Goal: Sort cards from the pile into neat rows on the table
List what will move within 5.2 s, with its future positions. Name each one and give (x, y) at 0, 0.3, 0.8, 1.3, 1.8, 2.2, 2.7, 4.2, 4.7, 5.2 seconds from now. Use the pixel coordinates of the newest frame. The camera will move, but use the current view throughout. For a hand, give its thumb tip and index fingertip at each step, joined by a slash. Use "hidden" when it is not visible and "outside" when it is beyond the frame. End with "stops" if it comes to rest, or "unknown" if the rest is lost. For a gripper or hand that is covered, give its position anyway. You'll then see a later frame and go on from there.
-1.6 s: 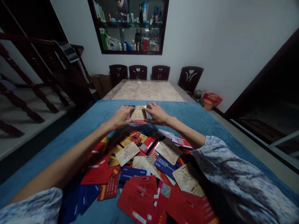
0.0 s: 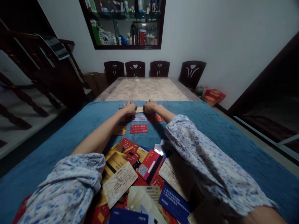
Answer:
red card with magnetic stripe: (150, 166) (150, 166) (150, 166) (150, 166) (150, 166) (150, 166) (150, 166) (153, 158) (153, 155) (155, 154)
left hand: (135, 114)/(136, 114) (134, 114)/(136, 113) (135, 113)/(137, 111) (135, 113)/(139, 108) (135, 123)/(139, 119) (135, 139)/(141, 135) (146, 161)/(147, 161) (152, 156)/(147, 165) (149, 155)/(150, 158) (145, 155)/(149, 157)
right hand: (145, 111)/(145, 109) (145, 111)/(144, 110) (145, 111)/(144, 109) (147, 112)/(144, 109) (152, 119)/(149, 118) (157, 137)/(153, 136) (153, 157)/(147, 151) (155, 151)/(151, 153) (155, 149)/(153, 152) (159, 149)/(153, 152)

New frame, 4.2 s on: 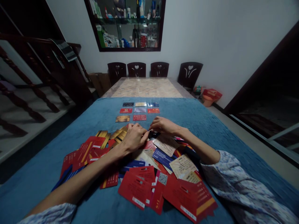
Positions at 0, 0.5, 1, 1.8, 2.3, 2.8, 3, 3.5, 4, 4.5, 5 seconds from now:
red card with magnetic stripe: (149, 134) (150, 131) (151, 131) (148, 128) (148, 128) (148, 127) (149, 125) (151, 117) (153, 111) stops
left hand: (148, 132)/(146, 139) (146, 132)/(147, 135) (144, 132)/(147, 134) (139, 130)/(145, 126) (143, 133)/(145, 123) (142, 133)/(143, 128) (143, 130)/(144, 126) (144, 122)/(147, 118) (148, 116)/(149, 114) (149, 114)/(149, 113) (148, 114)/(149, 113)
right hand: (151, 130)/(148, 133) (151, 128)/(150, 131) (154, 129)/(150, 131) (153, 132)/(146, 124) (153, 132)/(145, 122) (151, 132)/(150, 124) (153, 130)/(152, 124) (156, 122)/(155, 116) (158, 116)/(158, 113) (159, 113)/(157, 110) (159, 114)/(157, 112)

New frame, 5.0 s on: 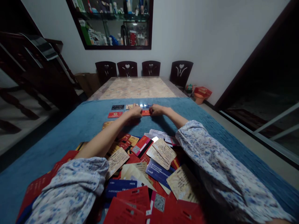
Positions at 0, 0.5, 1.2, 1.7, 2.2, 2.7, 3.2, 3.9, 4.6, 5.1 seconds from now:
cream card with printed text: (164, 151) (164, 151) (164, 151) (164, 151) (164, 151) (165, 149) (161, 146) (157, 134) (155, 132) (155, 130)
left hand: (140, 117)/(141, 116) (141, 116)/(142, 116) (143, 118)/(146, 116) (146, 129)/(152, 124) (155, 148)/(162, 145) (155, 147)/(161, 146) (151, 141)/(155, 141) (146, 136)/(154, 127) (145, 136)/(153, 127) (147, 135)/(152, 125)
right hand: (152, 116)/(150, 114) (153, 116)/(151, 115) (153, 115)/(151, 111) (160, 123)/(156, 121) (165, 132)/(163, 135) (164, 142)/(164, 140) (163, 149)/(160, 144) (165, 132)/(161, 131) (163, 135)/(160, 127) (163, 133)/(160, 124)

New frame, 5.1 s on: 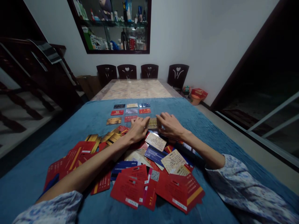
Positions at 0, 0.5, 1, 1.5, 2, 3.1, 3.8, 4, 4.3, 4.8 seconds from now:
cream card with printed text: (152, 123) (150, 123) (147, 121) (142, 118) (134, 109) (131, 105) stops
left hand: (146, 128)/(150, 121) (144, 128)/(148, 120) (142, 127)/(145, 120) (137, 123)/(139, 119) (131, 115)/(132, 112) (129, 110)/(128, 109) (128, 110)/(128, 109) (128, 110)/(128, 109) (128, 109)/(128, 108) (131, 109)/(133, 108)
right hand: (159, 127)/(156, 120) (157, 128)/(156, 121) (154, 126)/(152, 119) (149, 122)/(148, 118) (141, 113)/(141, 111) (138, 107)/(137, 106) unknown

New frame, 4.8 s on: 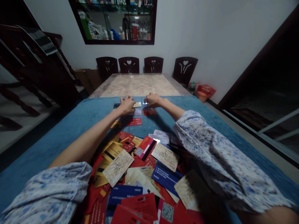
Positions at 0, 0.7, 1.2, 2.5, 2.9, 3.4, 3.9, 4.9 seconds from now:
red card with magnetic stripe: hidden (187, 141) (187, 141) (186, 141) (184, 140) (184, 137) (183, 136) (177, 129)
left hand: (133, 109)/(135, 107) (151, 123)/(155, 120) (172, 140)/(175, 138) (177, 145)/(178, 148) (174, 136)/(177, 142) (173, 135)/(181, 132) (172, 137)/(177, 132) (167, 133)/(170, 127)
right hand: (148, 107)/(144, 104) (167, 118)/(165, 119) (188, 134)/(187, 135) (195, 149)/(189, 145) (196, 141)/(189, 139) (195, 139)/(188, 134) (191, 141)/(185, 130) (182, 135)/(178, 123)

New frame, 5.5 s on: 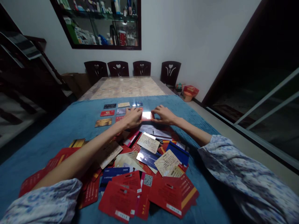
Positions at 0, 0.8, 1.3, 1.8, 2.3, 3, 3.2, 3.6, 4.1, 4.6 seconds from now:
red card with magnetic stripe: (147, 116) (137, 109) (136, 109) (136, 109) (138, 109) (136, 111) stops
left hand: (140, 121)/(142, 117) (133, 114)/(134, 112) (131, 114)/(132, 114) (131, 114)/(132, 114) (131, 114)/(134, 111) (145, 120)/(149, 120) (150, 125)/(154, 124) (158, 136)/(159, 135) (158, 138)/(158, 138) (159, 132)/(159, 134)
right hand: (153, 120)/(152, 115) (143, 113)/(143, 110) (142, 113)/(142, 111) (143, 112)/(142, 112) (143, 112)/(141, 109) (159, 116)/(155, 117) (164, 121)/(160, 122) (168, 131)/(166, 130) (167, 138)/(164, 134) (169, 133)/(165, 132)

